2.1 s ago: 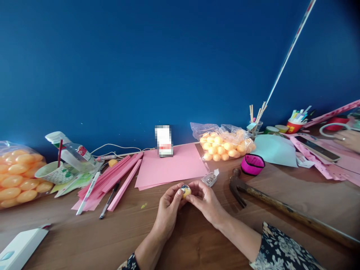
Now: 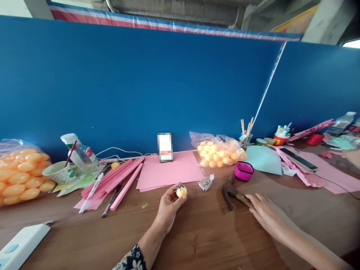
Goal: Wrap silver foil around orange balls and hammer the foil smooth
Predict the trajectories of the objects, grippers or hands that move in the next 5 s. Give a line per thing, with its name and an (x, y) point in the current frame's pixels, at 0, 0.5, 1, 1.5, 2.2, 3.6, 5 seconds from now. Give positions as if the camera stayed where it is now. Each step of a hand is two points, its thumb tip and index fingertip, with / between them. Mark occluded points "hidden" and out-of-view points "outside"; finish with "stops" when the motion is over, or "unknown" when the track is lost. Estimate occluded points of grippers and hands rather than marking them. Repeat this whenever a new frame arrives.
orange ball partly covered in silver: (181, 191) (183, 192) (187, 197) (189, 199) (189, 200) (187, 196) (186, 195)
claw hammer with wooden handle: (264, 213) (248, 234) (226, 223) (222, 222) (220, 222) (231, 219) (253, 210)
left hand: (186, 195)/(181, 182) (188, 197)/(183, 185) (192, 202)/(187, 188) (194, 205)/(190, 190) (194, 203)/(192, 191) (192, 201)/(187, 188) (192, 199)/(186, 187)
right hand: (252, 206)/(245, 199) (243, 226)/(237, 216) (219, 218)/(218, 226) (215, 214)/(213, 221) (212, 216)/(211, 222) (223, 209)/(218, 215) (223, 188)/(221, 192)

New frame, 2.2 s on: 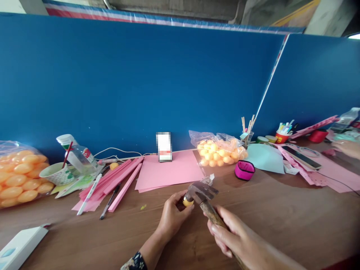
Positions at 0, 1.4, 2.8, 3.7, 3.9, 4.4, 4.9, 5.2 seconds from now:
claw hammer with wooden handle: (220, 225) (231, 222) (254, 211) (249, 209) stops
right hand: (212, 218)/(211, 224) (224, 211)/(218, 217) (223, 188)/(222, 192) (212, 178)/(213, 182) (211, 178)/(212, 181) (208, 176)/(210, 178) stops

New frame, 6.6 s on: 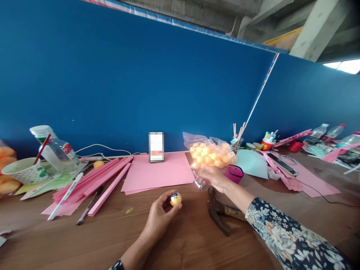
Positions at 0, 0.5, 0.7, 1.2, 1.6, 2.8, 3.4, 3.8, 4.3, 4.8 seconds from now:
right hand: (198, 174)/(200, 174) (183, 193)/(184, 193) (183, 194)/(186, 194) (184, 195)/(184, 195) (186, 190)/(185, 193) (182, 194)/(182, 198) (181, 195)/(180, 201) stops

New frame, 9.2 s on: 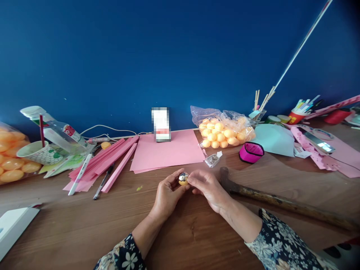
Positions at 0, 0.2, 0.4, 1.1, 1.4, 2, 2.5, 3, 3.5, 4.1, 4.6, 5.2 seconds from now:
claw hammer with wooden handle: (274, 200) (274, 200) (274, 200) (274, 200) (274, 200) (274, 200) (274, 200) (274, 200) (274, 200) (283, 206) (253, 222) (246, 233)
left hand: (190, 185)/(184, 170) (190, 185)/(184, 170) (190, 186)/(184, 170) (190, 185)/(185, 170) (190, 185)/(185, 170) (191, 186)/(186, 171) (191, 187)/(185, 169) (186, 180)/(185, 172) (185, 180)/(184, 170) (187, 184)/(182, 168) (190, 186)/(184, 172) (192, 190)/(188, 173)
right hand: (190, 178)/(190, 180) (189, 178)/(189, 180) (189, 178)/(189, 181) (189, 178)/(191, 180) (189, 177)/(191, 180) (188, 178)/(191, 181) (191, 175)/(192, 176) (188, 179)/(189, 177) (187, 180)/(186, 174) (256, 199)/(249, 186) (258, 228)/(248, 218) (229, 210)/(223, 214)

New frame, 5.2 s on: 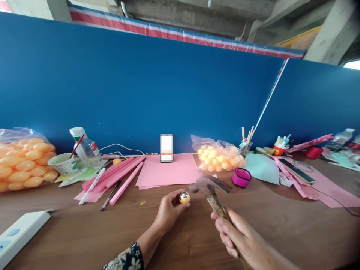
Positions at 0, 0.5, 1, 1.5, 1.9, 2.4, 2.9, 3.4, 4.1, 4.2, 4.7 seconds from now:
claw hammer with wooden handle: (225, 222) (218, 220) (218, 216) (218, 216) (217, 216) (219, 213) (220, 215) (238, 221) (256, 225) (257, 223) (253, 206)
left hand: (190, 205)/(187, 190) (192, 207)/(190, 192) (192, 206)/(190, 192) (191, 207)/(189, 191) (192, 206)/(191, 191) (191, 207)/(190, 194) (192, 206)/(190, 195) (188, 198)/(185, 190) stops
right hand: (217, 214)/(215, 224) (213, 215)/(211, 223) (212, 213)/(209, 221) (214, 214)/(209, 220) (213, 216)/(208, 220) (214, 219)/(210, 223) (215, 221)/(210, 225) (226, 221)/(225, 226) (238, 230)/(234, 217) (241, 229)/(237, 217) (244, 211)/(238, 204)

